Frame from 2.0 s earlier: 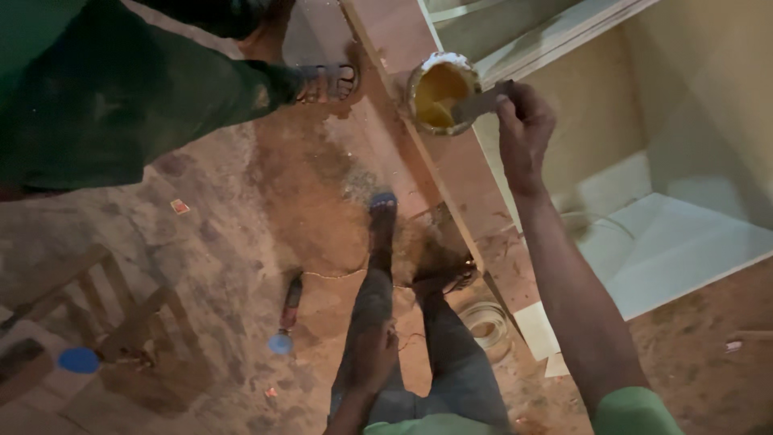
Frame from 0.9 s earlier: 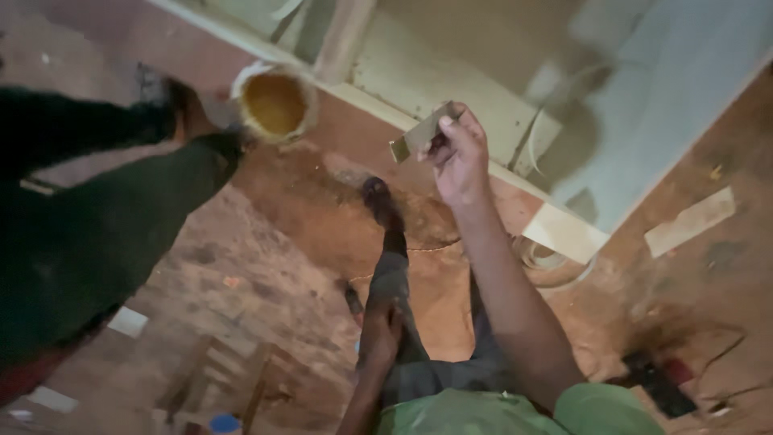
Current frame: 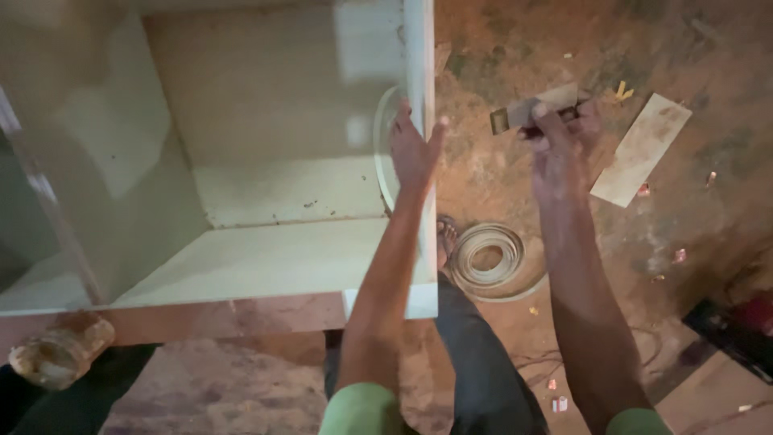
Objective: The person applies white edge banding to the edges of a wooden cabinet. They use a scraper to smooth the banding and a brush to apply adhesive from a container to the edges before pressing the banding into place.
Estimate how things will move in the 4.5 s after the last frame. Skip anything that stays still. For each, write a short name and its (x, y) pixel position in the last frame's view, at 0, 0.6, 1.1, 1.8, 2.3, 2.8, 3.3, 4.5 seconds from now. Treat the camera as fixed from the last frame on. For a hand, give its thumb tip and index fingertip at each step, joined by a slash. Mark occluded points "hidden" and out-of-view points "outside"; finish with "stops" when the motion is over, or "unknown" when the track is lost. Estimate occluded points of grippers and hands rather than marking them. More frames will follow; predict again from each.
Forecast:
flat white glue spreader strip: (534, 109) (521, 5) outside outside outside outside outside outside
left hand: (445, 133)/(410, 112) (439, 107)/(418, 92) (455, 97)/(435, 80) (459, 91)/(440, 75) (460, 92)/(441, 79) (461, 93)/(442, 79) (465, 95)/(442, 80) (462, 87)/(439, 72)
right hand: (540, 116)/(558, 102) (530, 14)/outside outside outside outside outside outside outside

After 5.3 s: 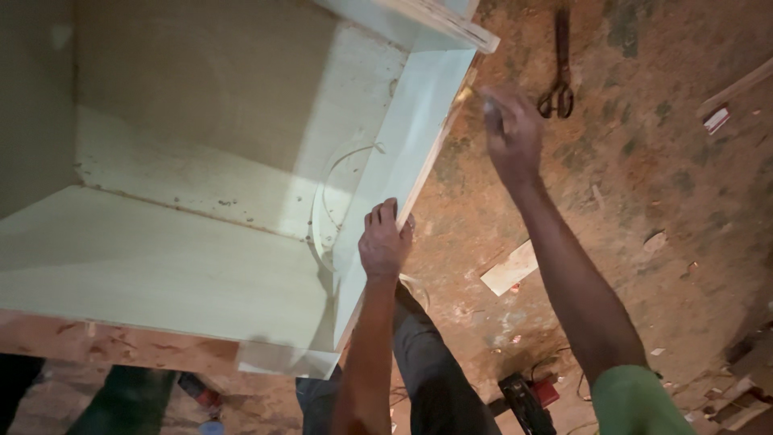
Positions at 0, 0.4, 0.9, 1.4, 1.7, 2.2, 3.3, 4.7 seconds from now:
flat white glue spreader strip: (486, 101) (485, 83) (489, 86) (469, 152) (434, 175) (433, 198) (475, 171) (473, 162)
left hand: (406, 218)/(391, 200) (406, 219)/(392, 198) (407, 217)/(394, 197) (409, 218)/(395, 194) (407, 217)/(394, 194) (406, 222)/(387, 193) (392, 257)/(365, 229) (391, 262)/(377, 237)
right hand: (486, 104)/(480, 94) (486, 63)/(481, 54) (490, 84)/(482, 67) (470, 152)/(460, 132) (442, 179)/(430, 161) (434, 186)/(425, 176) (469, 171)/(480, 169) (470, 160)/(464, 146)

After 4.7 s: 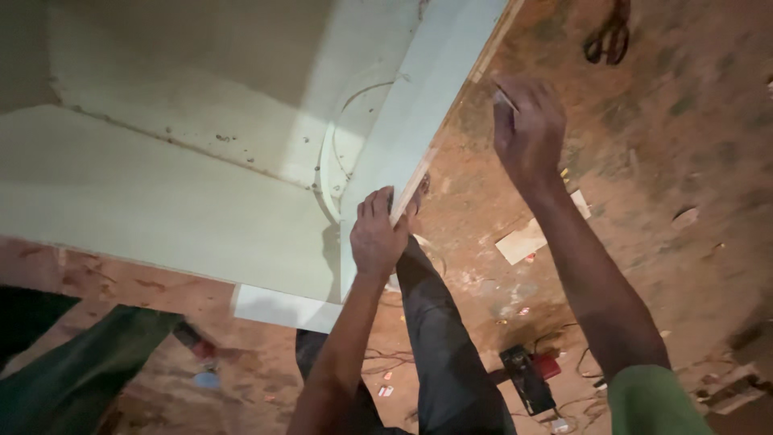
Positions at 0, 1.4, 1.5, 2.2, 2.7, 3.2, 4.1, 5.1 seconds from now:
flat white glue spreader strip: (505, 99) (448, 167) (425, 197) (432, 198) (449, 192) (419, 202) (428, 216) outside
left hand: (401, 214)/(387, 187) (405, 216)/(366, 179) (406, 214)/(366, 179) (394, 250)/(355, 219) (390, 246)/(356, 213) (390, 246)/(359, 213) (392, 246)/(359, 210) (397, 226)/(382, 207)
right hand: (502, 97)/(497, 80) (449, 166)/(439, 154) (434, 199)/(420, 185) (433, 206)/(424, 192) (450, 196)/(460, 195) (418, 202)/(415, 192) (425, 225)/(422, 205) outside

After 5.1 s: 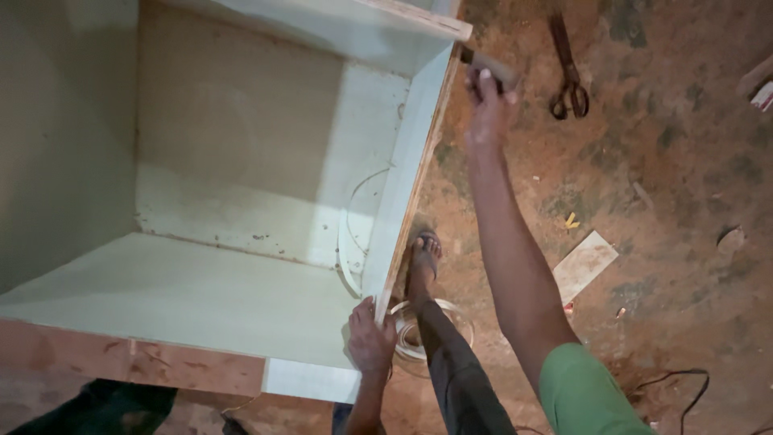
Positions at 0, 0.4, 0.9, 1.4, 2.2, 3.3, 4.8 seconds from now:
flat white glue spreader strip: (488, 66) (501, 69) (480, 62) (458, 54) (503, 196) (490, 90) (459, 168)
right hand: (485, 71)/(489, 63) (500, 76)/(498, 68) (453, 60)/(454, 63) (472, 40)/(469, 39) (492, 203)/(497, 198) (493, 87)/(486, 80) (452, 172)/(452, 161)

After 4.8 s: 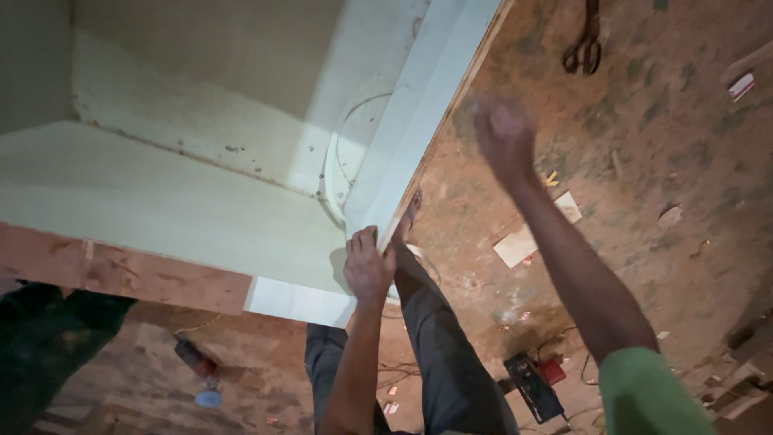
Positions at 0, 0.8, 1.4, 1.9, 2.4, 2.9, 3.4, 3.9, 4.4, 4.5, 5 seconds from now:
flat white glue spreader strip: (483, 109) (461, 95) (443, 127) (447, 157) (443, 162) (471, 187) (433, 215) (415, 214) outside hidden hidden
left hand: (388, 246)/(373, 229) (384, 245)/(368, 229) (386, 246)/(370, 228) (388, 247)/(376, 228) (390, 245)/(374, 226) (389, 247)/(376, 228) (388, 241)/(373, 224) (381, 255)/(358, 223) outside/(213, 427) outside/(233, 428) outside
right hand: (475, 112)/(476, 100) (471, 96)/(457, 84) (462, 144)/(439, 122) (463, 172)/(448, 152) (453, 177)/(442, 159) (469, 187)/(473, 182) (427, 222)/(432, 214) (424, 225)/(419, 217) outside outside outside

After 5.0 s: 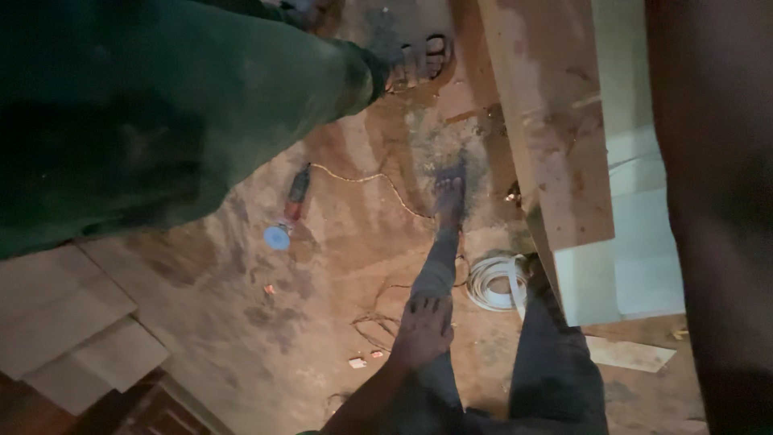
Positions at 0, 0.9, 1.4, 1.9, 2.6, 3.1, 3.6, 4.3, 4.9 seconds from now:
flat white glue spreader strip: hidden hidden (722, 267) outside outside outside outside outside outside
left hand: (450, 328)/(445, 296) (449, 317)/(442, 294) (452, 319)/(449, 294) (480, 347)/(486, 326) (500, 364)/(500, 342) (500, 361)/(502, 339) (507, 364)/(509, 343) (517, 370)/(517, 348) (522, 373)/(526, 352)
right hand: (626, 13)/outside (653, 57)/(682, 30) (733, 281)/(766, 278) outside (771, 374)/outside outside outside outside outside

